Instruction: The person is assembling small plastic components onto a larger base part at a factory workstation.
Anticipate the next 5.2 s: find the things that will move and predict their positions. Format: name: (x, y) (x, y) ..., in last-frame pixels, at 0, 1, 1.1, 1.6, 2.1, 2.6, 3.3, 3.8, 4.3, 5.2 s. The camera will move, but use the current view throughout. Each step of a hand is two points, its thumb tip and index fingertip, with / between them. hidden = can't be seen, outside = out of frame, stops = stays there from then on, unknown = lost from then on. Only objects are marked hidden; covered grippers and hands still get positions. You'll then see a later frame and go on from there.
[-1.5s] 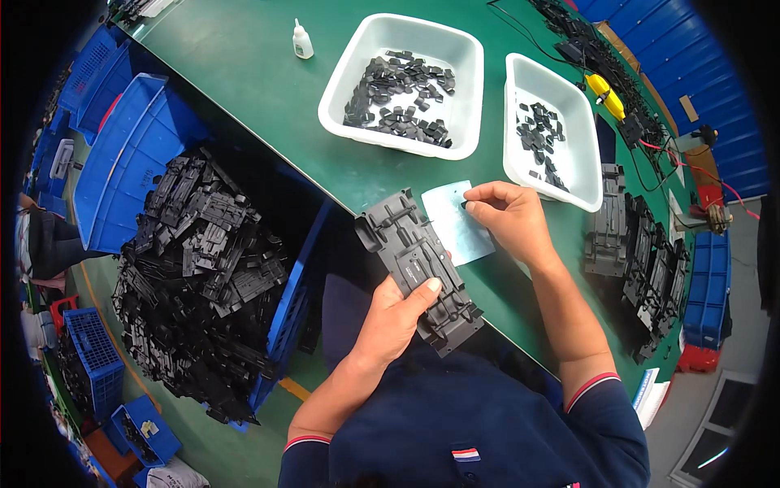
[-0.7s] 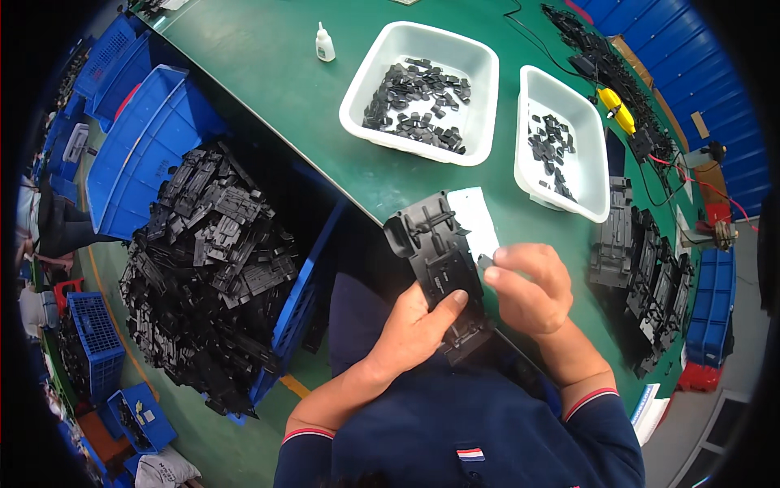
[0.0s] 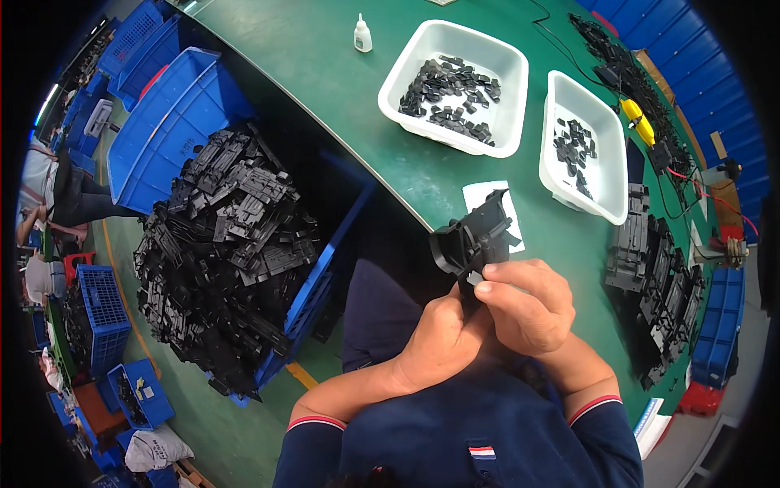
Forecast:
black plastic toy car chassis: (475, 254) (479, 253) (480, 253) (471, 261) (581, 259) (688, 300) (672, 293) stops
black plastic toy car chassis: hidden hidden hidden hidden hidden hidden hidden hidden (223, 345) (242, 371)
left hand: (488, 306)/(489, 288) (477, 315)/(477, 304) (477, 315)/(477, 304) (485, 308)/(486, 292) (593, 318)/(590, 273) (558, 332)/(558, 295) (448, 296)/(451, 265) (293, 315)/(291, 308) (241, 364)/(222, 370) (221, 358)/(214, 365)
right hand: (487, 287)/(482, 283) (486, 305)/(483, 294) (485, 305)/(483, 293) (492, 310)/(523, 288) (550, 319)/(610, 272) (673, 303)/(696, 307) (617, 215)/(625, 209) (590, 153)/(593, 155) (599, 141)/(599, 142) (604, 141)/(605, 143)

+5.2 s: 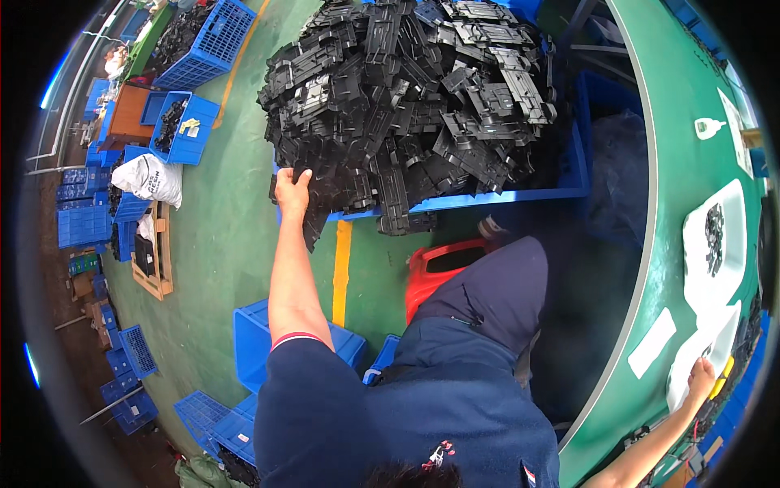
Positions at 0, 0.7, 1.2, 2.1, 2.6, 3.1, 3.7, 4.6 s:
black plastic toy car chassis: hidden hidden hidden (447, 24) (437, 27) (658, 242) (674, 327) (643, 353)
left hand: (308, 171)/(293, 169) (329, 199)/(320, 190) (329, 199)/(320, 189) (453, 40)/(447, 35) (450, 33)/(436, 45) (649, 229)/(679, 235) (647, 309)/(686, 250) (623, 380)/(628, 376)
right hand: (700, 360)/(699, 361) (702, 360)/(702, 360) (702, 358)/(701, 359) (699, 359)/(698, 361) (710, 376)/(713, 371) (692, 385)/(692, 380) (664, 389)/(663, 380) (675, 391)/(677, 383)

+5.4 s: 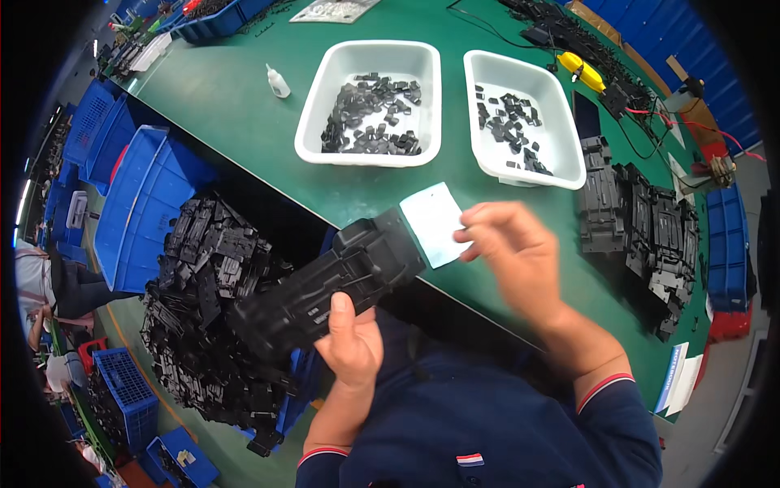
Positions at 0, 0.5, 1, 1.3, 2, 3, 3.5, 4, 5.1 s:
black plastic toy car chassis: (331, 285) (376, 275) (392, 266) (394, 266) (369, 259) (357, 268) (361, 266) (364, 265) (380, 270)
small black plastic piece: (464, 227) (465, 205) (446, 204) (444, 205) (476, 266) (467, 282) (464, 283) hidden hidden
left hand: (339, 300)/(332, 260) (402, 292)/(408, 274) (414, 273)/(423, 254) (415, 269)/(425, 252) (397, 270)/(401, 246) (406, 285)/(406, 255) unknown
right hand: (474, 232)/(469, 222) (472, 208)/(466, 195) (455, 204)/(451, 195) (453, 205)/(450, 194) (482, 274)/(479, 266) (481, 293)/(470, 285) (478, 298)/(469, 284) (507, 238)/(501, 223) (510, 195)/(506, 184)

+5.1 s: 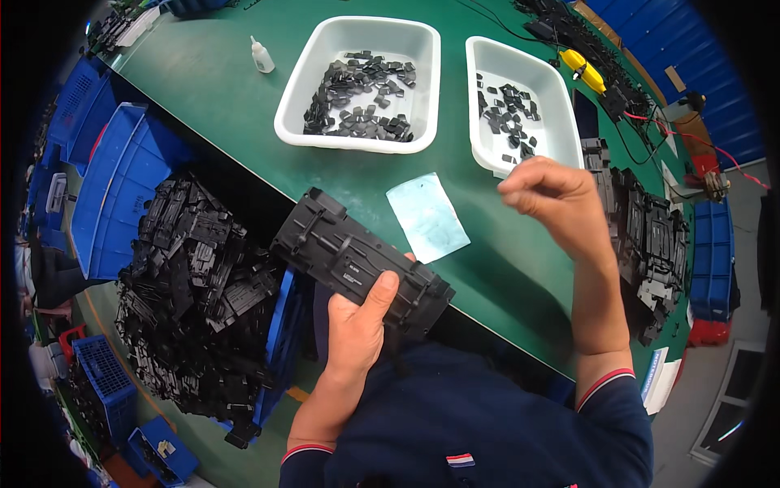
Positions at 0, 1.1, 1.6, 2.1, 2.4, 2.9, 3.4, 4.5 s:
black plastic toy car chassis: (362, 266) (375, 255) (373, 255) (347, 248) (349, 248) (348, 245) (351, 245) (361, 257)
small black plastic piece: hidden (436, 194) (447, 204) (452, 314) (443, 315) (438, 313) (436, 312) hidden
left hand: (391, 275)/(394, 254) (404, 264)/(416, 247) (403, 263)/(410, 245) (389, 250)/(381, 216) (398, 252)/(388, 214) (406, 256)/(398, 217) (410, 257)/(403, 219) (386, 264)/(397, 244)
right hand: (507, 191)/(503, 179) (444, 195)/(441, 188) (465, 210)/(456, 200) (460, 318)/(453, 321) (454, 320)/(449, 323) (453, 319)/(442, 318) (450, 318)/(438, 321) (399, 102)/(406, 100)

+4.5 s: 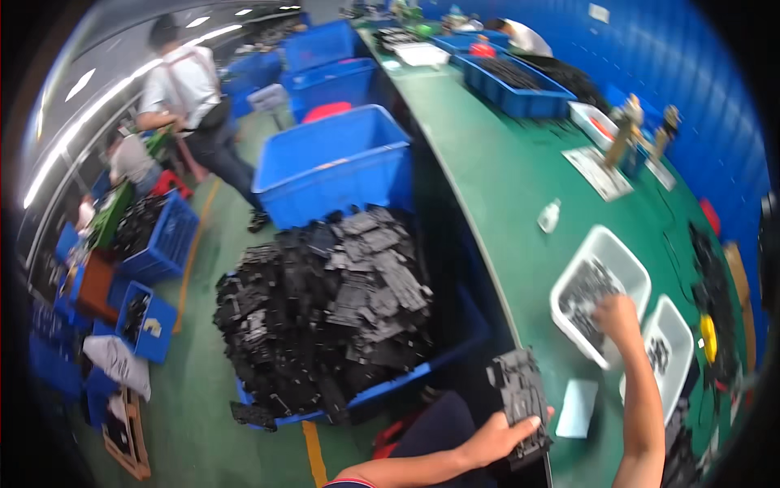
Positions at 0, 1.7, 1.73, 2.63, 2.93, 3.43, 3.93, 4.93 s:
black plastic toy car chassis: (520, 405) (535, 415) (535, 415) (541, 424) (542, 426) (543, 429) (543, 432) (535, 423)
small black plastic piece: hidden (583, 387) (584, 387) (577, 435) (578, 437) (580, 426) (580, 428) hidden
left hand: (535, 420)/(546, 411) (550, 423)/(557, 411) (550, 424)/(557, 411) (552, 451)/(564, 433) (553, 454)/(566, 438) (551, 461)/(563, 445) (549, 461)/(558, 449) (543, 456)/(555, 437)
right hand: (597, 313)/(600, 314) (592, 389)/(590, 382) (592, 390)/(591, 382) (572, 442)/(582, 439) (573, 444)/(584, 442) (577, 437)/(587, 431) (576, 438)/(586, 433) (589, 420)/(597, 409)

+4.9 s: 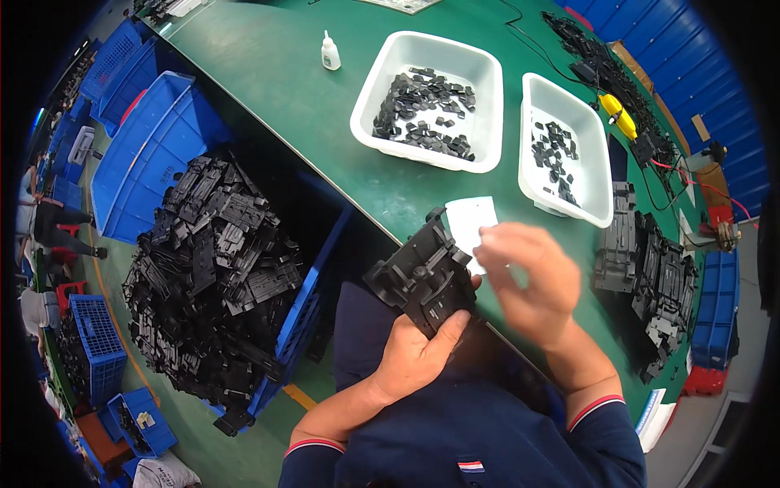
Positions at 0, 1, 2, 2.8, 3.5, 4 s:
black plastic toy car chassis: (429, 281) (412, 281) (423, 277) (426, 277) (443, 284) (457, 273)
small black plastic piece: hidden (504, 132) (509, 222) (483, 215) (511, 274) (468, 304)
left hand: (463, 317)/(467, 287) (442, 304)/(444, 267) (451, 297)/(452, 266) (452, 292)/(453, 265) (475, 315)/(483, 285) (481, 329)/(488, 316)
right hand: (494, 252)/(490, 235) (506, 143)/(498, 126) (516, 221)/(515, 216) (492, 216)/(489, 209) (518, 279)/(515, 281) (482, 313)/(479, 315)

